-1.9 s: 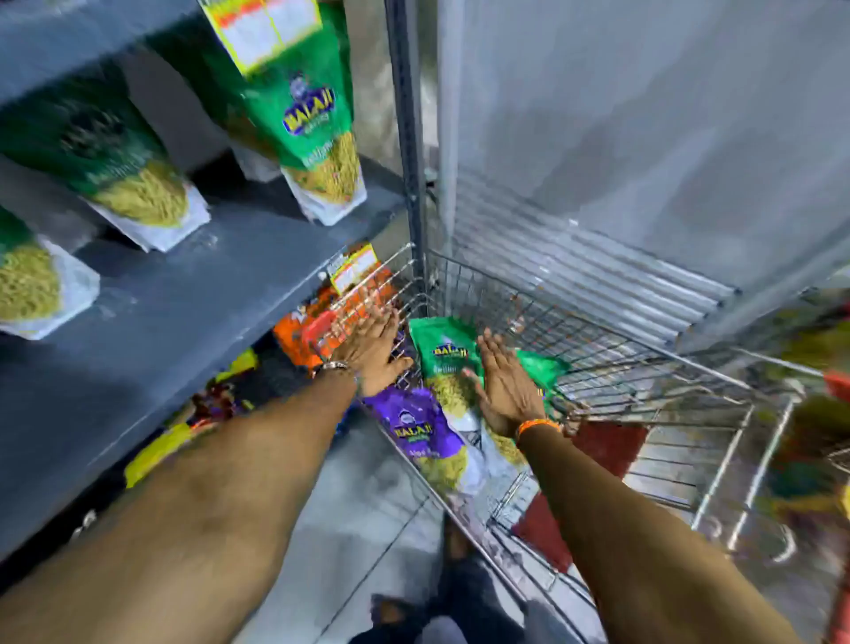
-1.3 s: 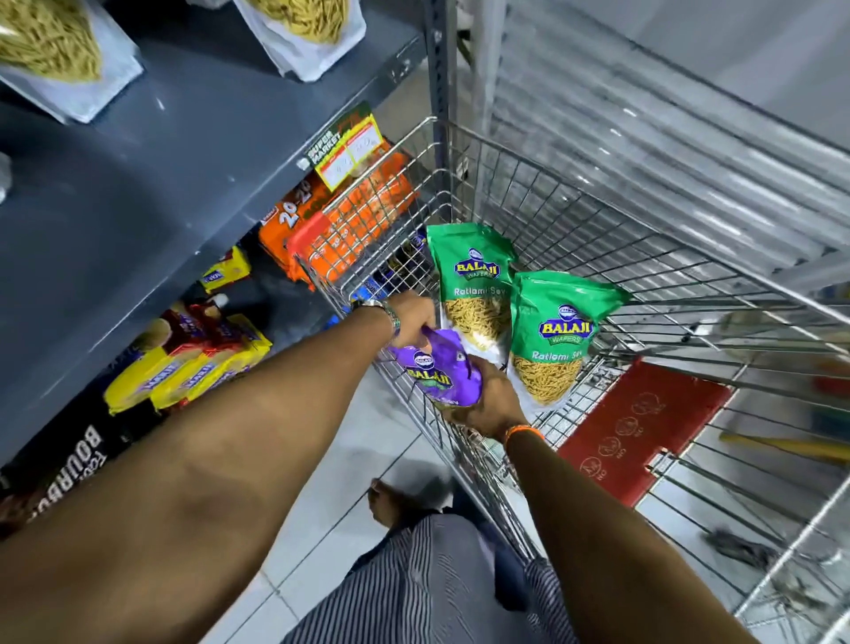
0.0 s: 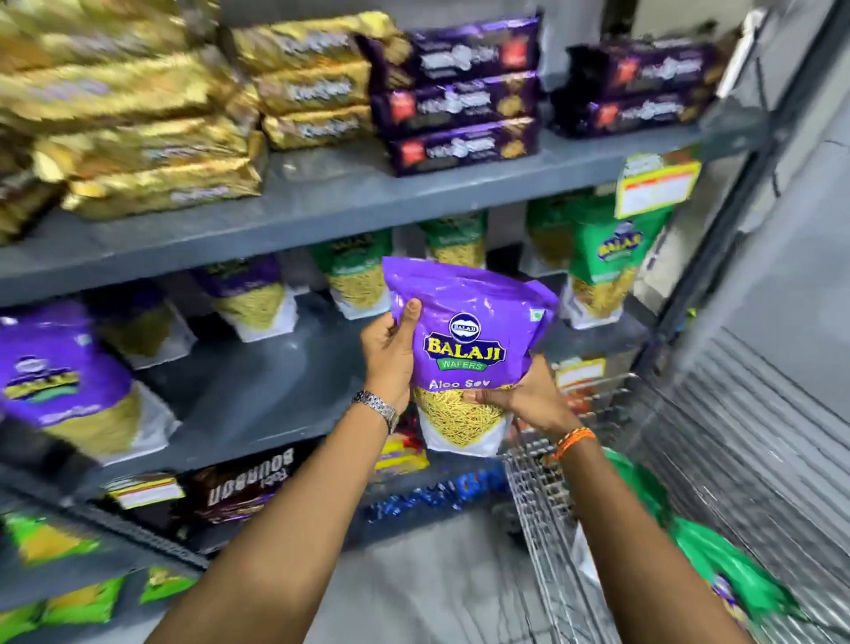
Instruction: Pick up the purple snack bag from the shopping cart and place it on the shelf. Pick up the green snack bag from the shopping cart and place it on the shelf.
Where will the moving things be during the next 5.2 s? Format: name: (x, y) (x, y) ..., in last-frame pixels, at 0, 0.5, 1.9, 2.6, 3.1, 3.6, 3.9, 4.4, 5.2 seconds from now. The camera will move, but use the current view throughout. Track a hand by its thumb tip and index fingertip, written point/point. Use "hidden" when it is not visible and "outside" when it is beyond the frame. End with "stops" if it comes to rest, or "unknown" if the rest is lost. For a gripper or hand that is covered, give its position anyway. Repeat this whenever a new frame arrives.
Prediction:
purple Aloo Sev snack bag: (465, 359) (233, 350) (215, 359) stops
green Ratlami Sev snack bag: (724, 578) (724, 578) (724, 578) (703, 600) (700, 592) (688, 483) (609, 352) (525, 281) (517, 278)
left hand: (408, 308)/(414, 323) (157, 321)/(159, 333) (505, 392)/(512, 389) (697, 583)/(666, 563) (694, 530)/(656, 539) (675, 416)/(651, 426) (593, 297)/(582, 305) (506, 235)/(499, 239) (526, 317)/(510, 316)
right hand: (459, 402)/(464, 367) (254, 380)/(258, 347) (655, 476)/(664, 451) (687, 635)/(729, 625) (668, 615)/(704, 608) (649, 499)/(678, 489) (579, 380)/(610, 363) (504, 296)/(541, 282) (641, 392)/(667, 378)

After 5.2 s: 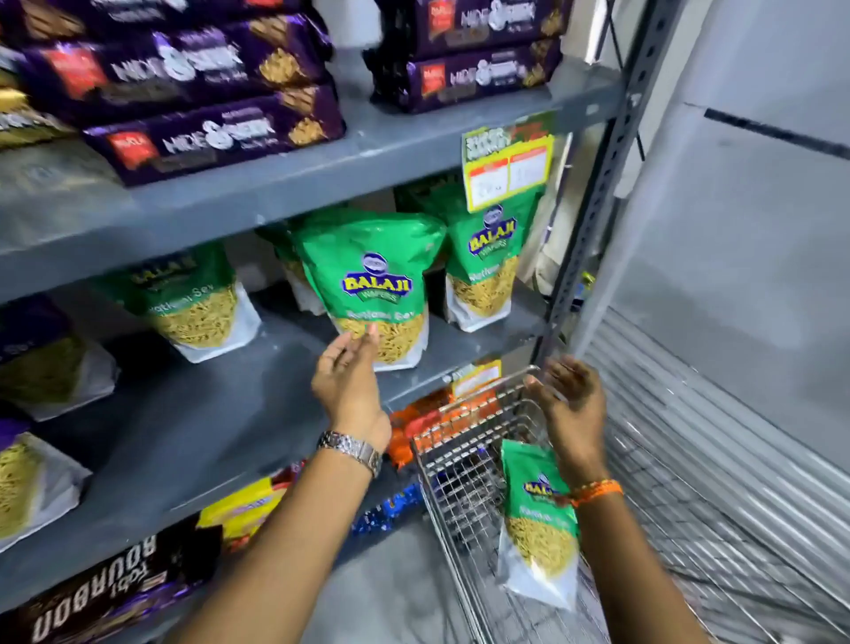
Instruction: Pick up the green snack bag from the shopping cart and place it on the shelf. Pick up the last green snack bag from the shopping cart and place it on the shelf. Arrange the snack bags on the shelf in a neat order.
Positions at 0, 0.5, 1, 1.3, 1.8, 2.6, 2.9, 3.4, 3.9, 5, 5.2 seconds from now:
green Ratlami Sev snack bag: (375, 289) (375, 289) (375, 289) (375, 289) (375, 289) (375, 289) (375, 289) (375, 289) (386, 279) (363, 298) (355, 302)
green Ratlami Sev snack bag: (539, 522) (542, 516) (539, 521) (538, 525) (535, 466) (232, 354) (220, 363) (223, 362) (211, 365) (187, 374) (189, 372)
left hand: (390, 339)/(374, 339) (519, 477)/(513, 490) (521, 488)/(514, 498) (516, 486)/(500, 489) (495, 424)/(498, 430) (186, 341)/(196, 346) (175, 335)/(181, 333) (210, 378)/(186, 358) (257, 428)/(223, 395) (214, 429)/(171, 404) (70, 484)/(38, 479)
right hand: (534, 398)/(559, 377) (562, 557)/(590, 551) (544, 553)/(549, 548) (543, 562)/(547, 552) (541, 515)/(549, 490) (260, 399)/(282, 353) (252, 339)/(259, 319) (346, 329)/(375, 308) (378, 345)/(397, 302) (366, 352)/(392, 301) (349, 366)/(380, 337)

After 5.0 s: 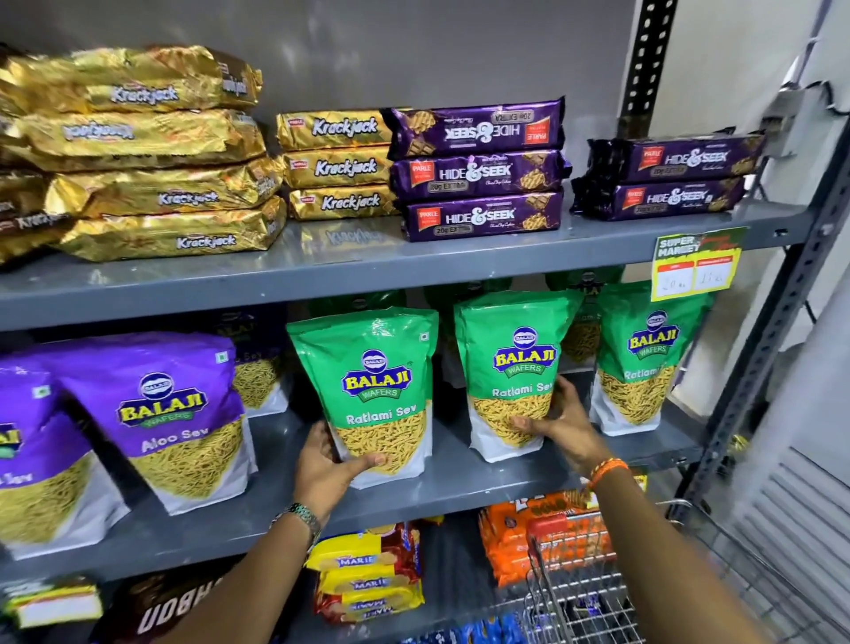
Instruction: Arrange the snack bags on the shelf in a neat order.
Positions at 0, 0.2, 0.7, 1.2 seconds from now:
purple Aloo Sev snack bag: (169, 418) (169, 418) (170, 415) (209, 414)
left hand: (376, 453)/(342, 424) (266, 462)/(245, 452) (188, 479)/(142, 460) (212, 484)/(177, 456)
right hand: (515, 422)/(542, 384) (508, 424)/(542, 404) (219, 472)/(258, 422) (262, 448)/(267, 439)

